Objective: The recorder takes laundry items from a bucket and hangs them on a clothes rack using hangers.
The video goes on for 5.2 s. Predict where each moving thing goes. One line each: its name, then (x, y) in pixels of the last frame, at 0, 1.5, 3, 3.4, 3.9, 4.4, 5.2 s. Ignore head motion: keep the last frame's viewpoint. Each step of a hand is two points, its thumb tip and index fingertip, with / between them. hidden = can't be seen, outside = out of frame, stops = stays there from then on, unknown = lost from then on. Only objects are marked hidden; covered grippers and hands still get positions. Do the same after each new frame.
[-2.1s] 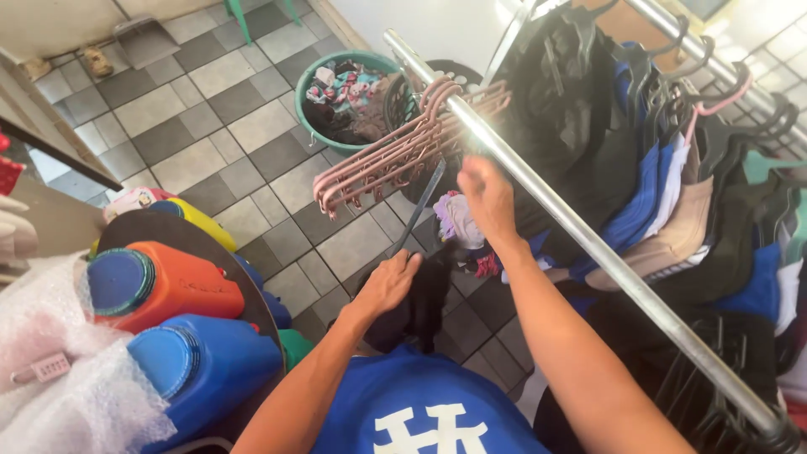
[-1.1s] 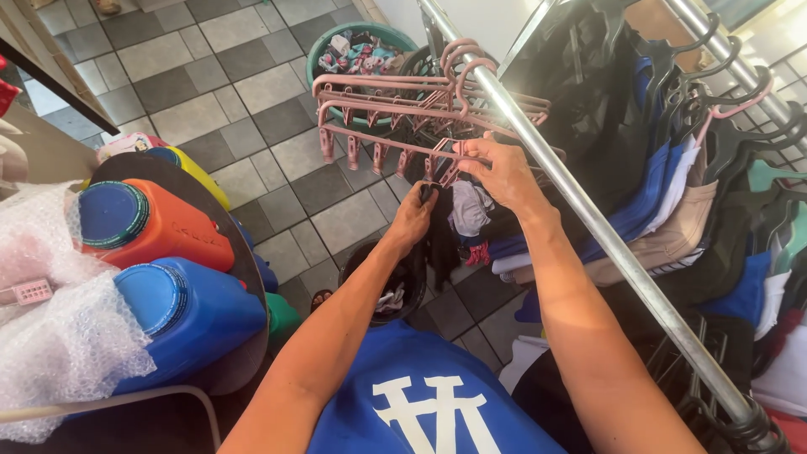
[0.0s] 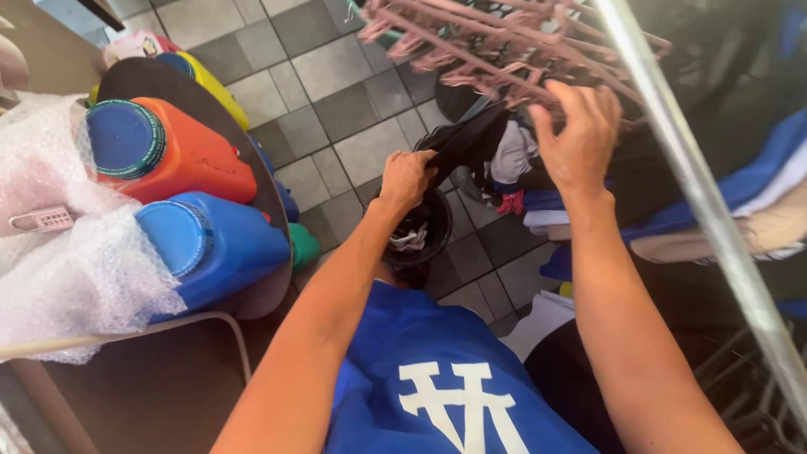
grey striped underwear: (410, 236) (384, 186) (400, 229) (409, 224) (412, 221) (433, 234) (417, 141)
pink clip hanger: (517, 69) hidden (538, 42) (538, 42) (538, 42) (538, 42) (564, 40)
left hand: (434, 171)/(434, 157) (402, 224)/(401, 221) (292, 187)/(340, 184) (368, 198)/(333, 193) (392, 203)/(377, 190) (423, 180)/(407, 169) (431, 60)/(404, 56)
right hand: (530, 110)/(546, 88) (411, 202)/(406, 194) (496, 177)/(474, 177) (444, 222)/(470, 184) (439, 197)/(422, 180) (450, 140)/(468, 93) (470, 92)/(495, 45)

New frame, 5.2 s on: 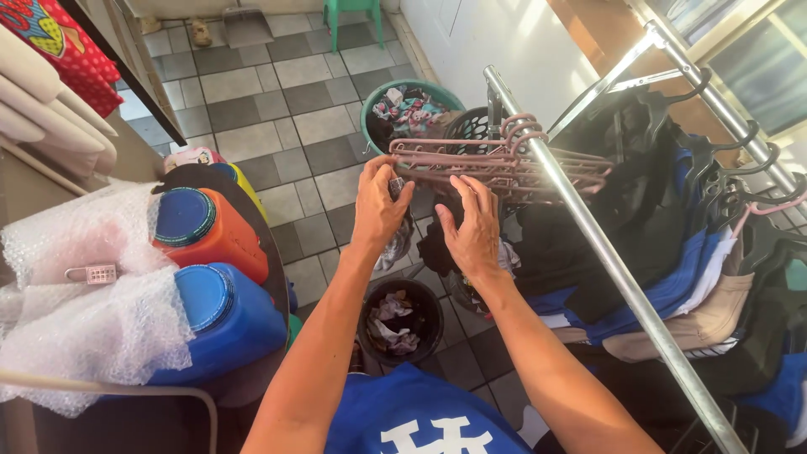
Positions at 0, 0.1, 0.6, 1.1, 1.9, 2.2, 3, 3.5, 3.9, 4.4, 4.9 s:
grey striped underwear: (396, 237) (403, 229) (389, 244) (390, 245) (449, 188) (430, 195) (360, 274) (378, 272) (382, 293) (379, 261) (377, 287)
pink clip hanger: (504, 174) (502, 173) (499, 179) (487, 192) (504, 196) (504, 193) (492, 193) (483, 192) (490, 201) (490, 188) (495, 192)
bunch of pink clip hangers: (492, 154) (492, 154) (492, 154) (492, 154) (475, 147) (474, 145) (456, 157) stops
left hand: (411, 186)/(392, 183) (409, 188)/(394, 182) (404, 189)/(390, 192) (443, 192)/(440, 185) (507, 100)/(478, 115) (477, 131)/(458, 130) (358, 230)/(349, 225) (380, 236)/(372, 234) (377, 239)/(377, 232) (373, 230)/(373, 227) (341, 282)/(337, 264)
right hand: (439, 207)/(453, 177) (441, 205)/(453, 175) (424, 214)/(429, 193) (428, 231)/(420, 223) (422, 251)/(424, 245) (419, 242)/(408, 232) (406, 239)/(405, 216) (395, 234)/(405, 222) (399, 228)/(409, 218) (424, 237)/(438, 224) (407, 268)/(417, 253)

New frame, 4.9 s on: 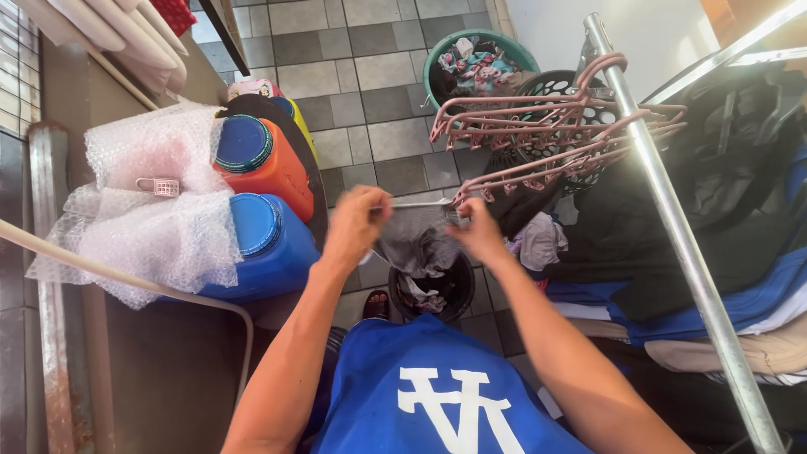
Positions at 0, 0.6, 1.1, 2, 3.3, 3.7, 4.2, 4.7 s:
grey striped underwear: (419, 237) (418, 270) (429, 229) (428, 218) (449, 157) (451, 163) (459, 185) (459, 185)
grey underwear with checked waistband: hidden hidden hidden hidden hidden hidden (475, 268) (446, 260)
left hand: (386, 225)/(386, 206) (389, 228)/(390, 221) (433, 194)/(413, 202) (432, 171)/(433, 169) (420, 138)/(406, 126) (415, 150)/(410, 151) (409, 195)/(409, 194) (403, 262)/(402, 261)
right hand: (450, 225)/(464, 212) (485, 250)/(479, 247) (475, 184)/(488, 143) (446, 158)/(450, 143) (432, 272)/(433, 259) (426, 269)/(426, 253) (438, 260)/(440, 254) (454, 280)/(463, 281)

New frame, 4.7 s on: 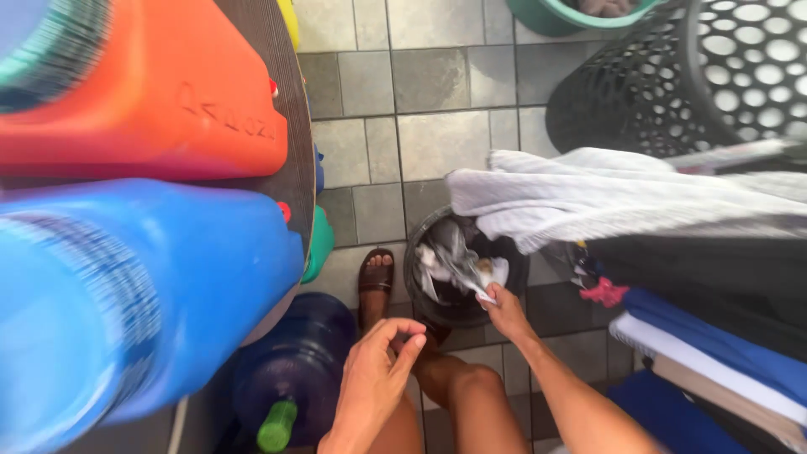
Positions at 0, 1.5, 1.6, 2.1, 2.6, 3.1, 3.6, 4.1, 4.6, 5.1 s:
grey underwear with checked waistband: (469, 262) outside outside hidden hidden hidden hidden outside outside outside
left hand: (420, 338)/(417, 326) outside outside unknown
right hand: (478, 296)/(491, 300) outside outside unknown

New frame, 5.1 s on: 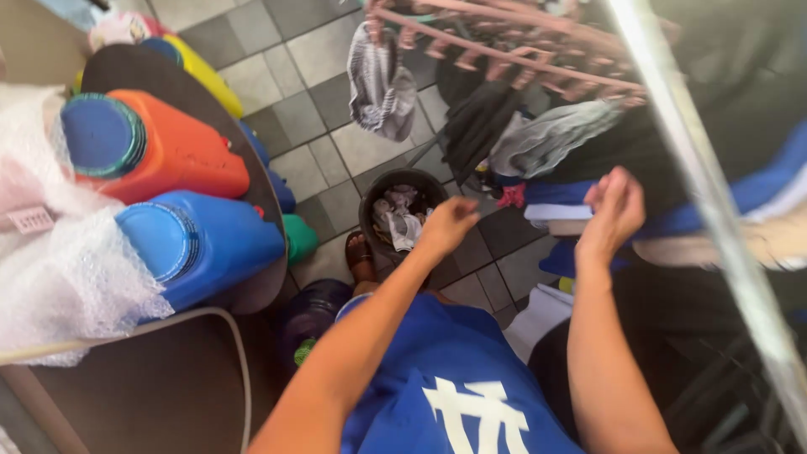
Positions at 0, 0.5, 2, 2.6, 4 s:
grey patterned underwear: (403, 224) (405, 210) (440, 196) (500, 200) (462, 182)
pale pink underwear: hidden (399, 190) (404, 247) (436, 235) (372, 168)
left hand: (479, 217)/(473, 205) (414, 231)/(414, 230) (389, 232)/(389, 225) (460, 218)/(448, 203) (363, 126)/(366, 134)
right hand: (615, 175)/(608, 172) (428, 221)/(426, 213) (503, 177)/(480, 172) (560, 175)/(513, 162) (501, 174)/(509, 149)

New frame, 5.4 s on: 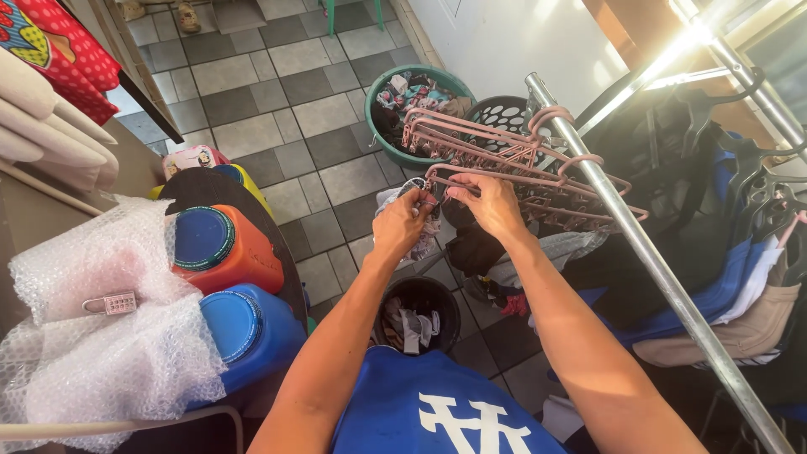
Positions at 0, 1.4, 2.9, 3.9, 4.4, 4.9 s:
grey patterned underwear: (422, 221) (467, 213) stops
pale pink underwear: (420, 240) (447, 270) (419, 316) (445, 265) (451, 255) (466, 282)
pink clip hanger: (536, 193) (558, 181) stops
left hand: (433, 207)/(430, 203) (436, 253)/(437, 250) (373, 305)/(385, 304) (385, 226)/(361, 233) (455, 233)/(448, 226) (452, 261)/(434, 265)
right hand: (448, 190)/(455, 176) (487, 236)/(468, 227) (455, 327)/(440, 315) (553, 212)/(538, 230) (492, 259)/(476, 220) (521, 264)/(526, 283)

